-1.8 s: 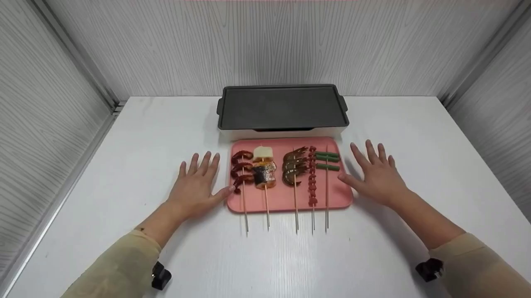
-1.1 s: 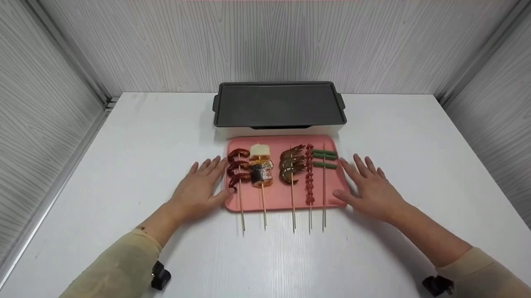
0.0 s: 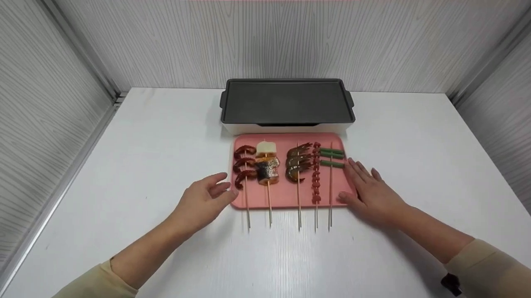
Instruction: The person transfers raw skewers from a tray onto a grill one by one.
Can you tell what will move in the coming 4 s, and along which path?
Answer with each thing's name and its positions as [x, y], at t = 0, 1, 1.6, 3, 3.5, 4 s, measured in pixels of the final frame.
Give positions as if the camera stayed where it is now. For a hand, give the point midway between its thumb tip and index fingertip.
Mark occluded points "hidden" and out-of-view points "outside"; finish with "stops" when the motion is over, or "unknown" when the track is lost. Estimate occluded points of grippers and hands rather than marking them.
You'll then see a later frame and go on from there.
dark red octopus tentacle skewer: [246, 174] [246, 173] [244, 171] [239, 104] stops
left hand: [229, 179] [248, 212] [247, 208] [237, 136] [237, 132] [237, 140]

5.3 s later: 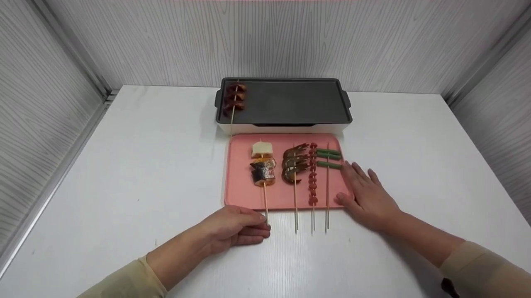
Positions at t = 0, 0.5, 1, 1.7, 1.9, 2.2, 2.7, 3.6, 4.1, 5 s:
fish and white cube skewer: [264, 174] [264, 174] [261, 173] [262, 172] [261, 164] [262, 138] [262, 109] [259, 104] stops
left hand: [263, 217] [269, 216] [263, 214] [261, 217] [260, 212] [260, 188] [264, 147] [261, 132] [260, 133] [269, 184]

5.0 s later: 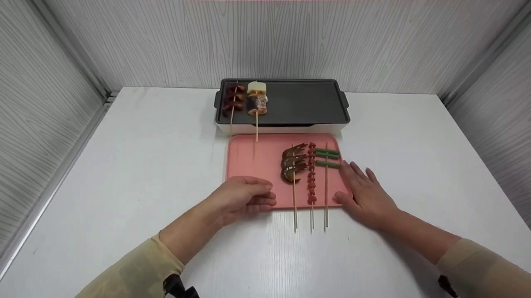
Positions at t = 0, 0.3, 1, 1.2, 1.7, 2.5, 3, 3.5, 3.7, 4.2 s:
shrimp skewer: [294, 170] [294, 170] [293, 171] [294, 171] [294, 169] [292, 169] [291, 166] [288, 133] [283, 115] [281, 97]
left hand: [268, 183] [280, 205] [294, 215] [295, 215] [295, 212] [293, 212] [290, 210] [287, 181] [284, 161] [285, 135]

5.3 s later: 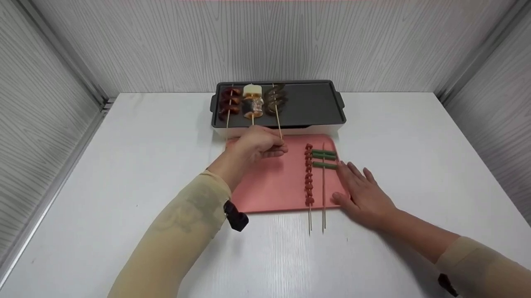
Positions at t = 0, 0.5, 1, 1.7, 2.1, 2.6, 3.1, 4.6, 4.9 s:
left hand: [279, 135] [273, 145] [236, 156] [231, 162] stops

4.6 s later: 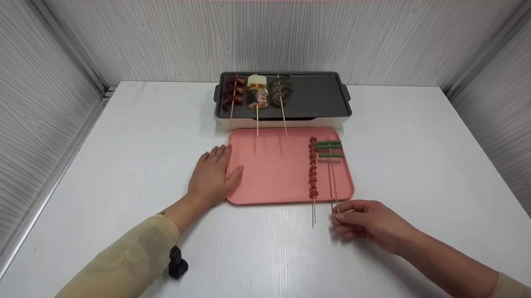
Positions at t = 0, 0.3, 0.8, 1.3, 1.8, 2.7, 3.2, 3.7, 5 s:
green pepper skewer: [331, 156] [337, 152] [339, 130] [330, 94] [315, 88] [309, 93] stops
right hand: [330, 211] [336, 211] [341, 193] [329, 150] [317, 133] [312, 134] [323, 170] [324, 200] [309, 215]

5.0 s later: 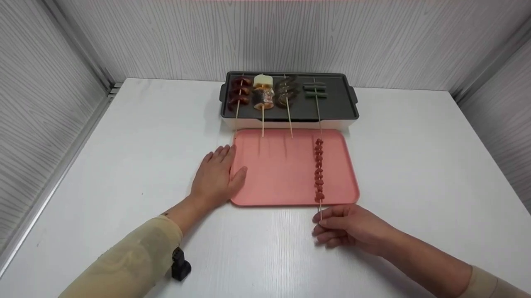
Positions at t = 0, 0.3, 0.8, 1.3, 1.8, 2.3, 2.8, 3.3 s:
red meat chunk skewer: [319, 175] [324, 174] [342, 169] [358, 140] [356, 97] [344, 90] [339, 95] [339, 99]
right hand: [313, 219] [323, 217] [341, 216] [356, 189] [353, 137] [342, 124] [339, 125] [338, 126]

